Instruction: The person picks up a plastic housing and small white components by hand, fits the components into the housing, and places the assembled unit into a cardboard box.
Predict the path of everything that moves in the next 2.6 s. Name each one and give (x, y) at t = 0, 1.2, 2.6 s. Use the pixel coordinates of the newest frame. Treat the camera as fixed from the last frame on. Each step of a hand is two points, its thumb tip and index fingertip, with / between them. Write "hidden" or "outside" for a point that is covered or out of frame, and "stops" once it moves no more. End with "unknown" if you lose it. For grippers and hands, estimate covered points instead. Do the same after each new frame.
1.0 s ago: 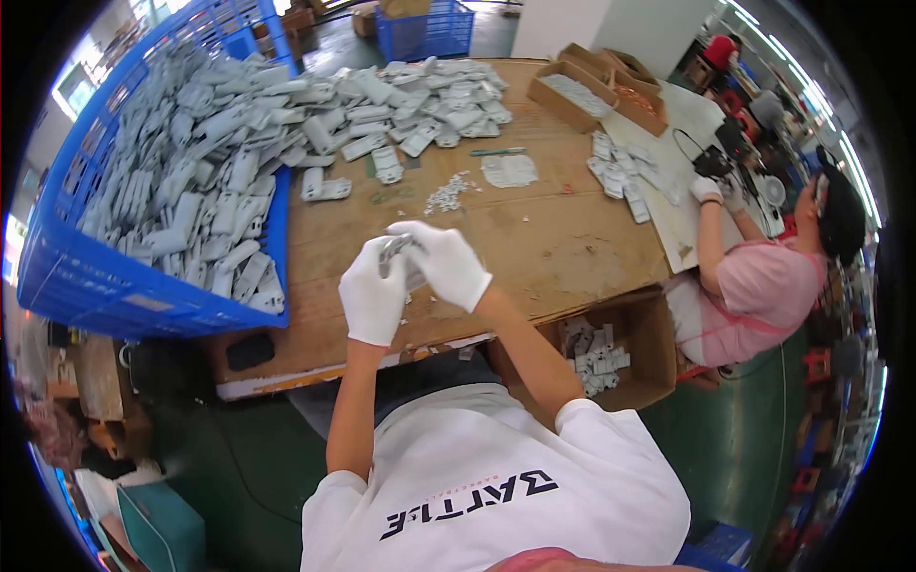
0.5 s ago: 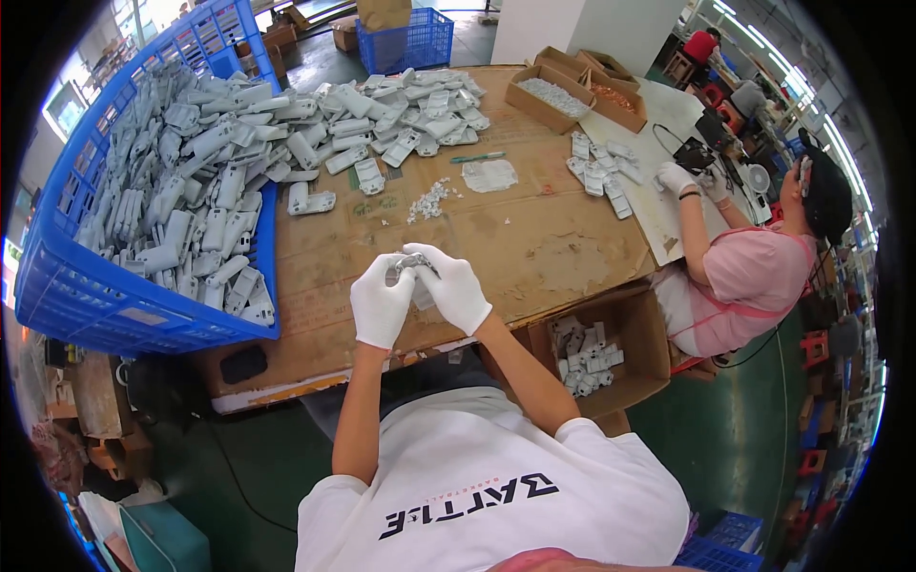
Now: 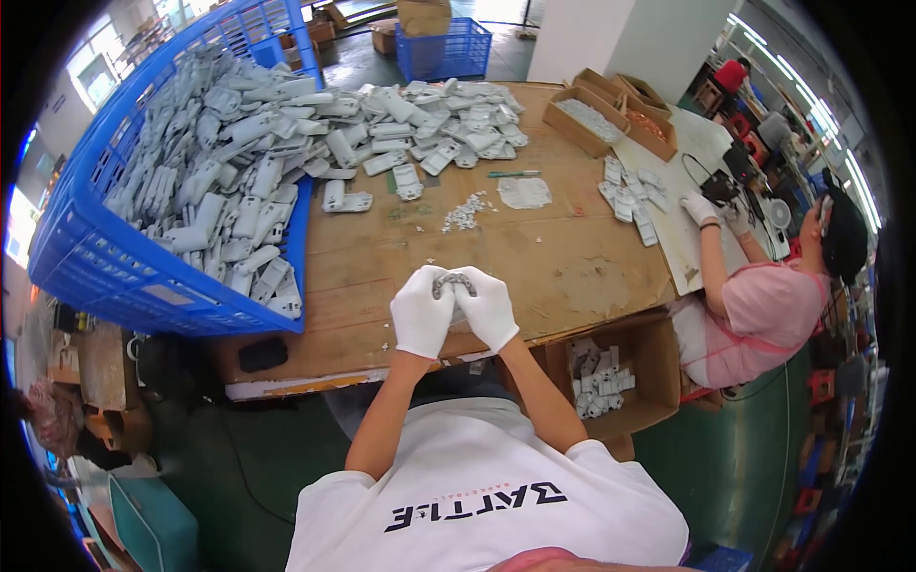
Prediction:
grey plastic housing: (454, 292) (449, 285) (479, 259)
left hand: (445, 283)/(443, 275) (439, 290)/(438, 263) (474, 259)/(469, 231)
right hand: (455, 287)/(449, 275) (450, 284)/(442, 272) (474, 283)/(488, 257)

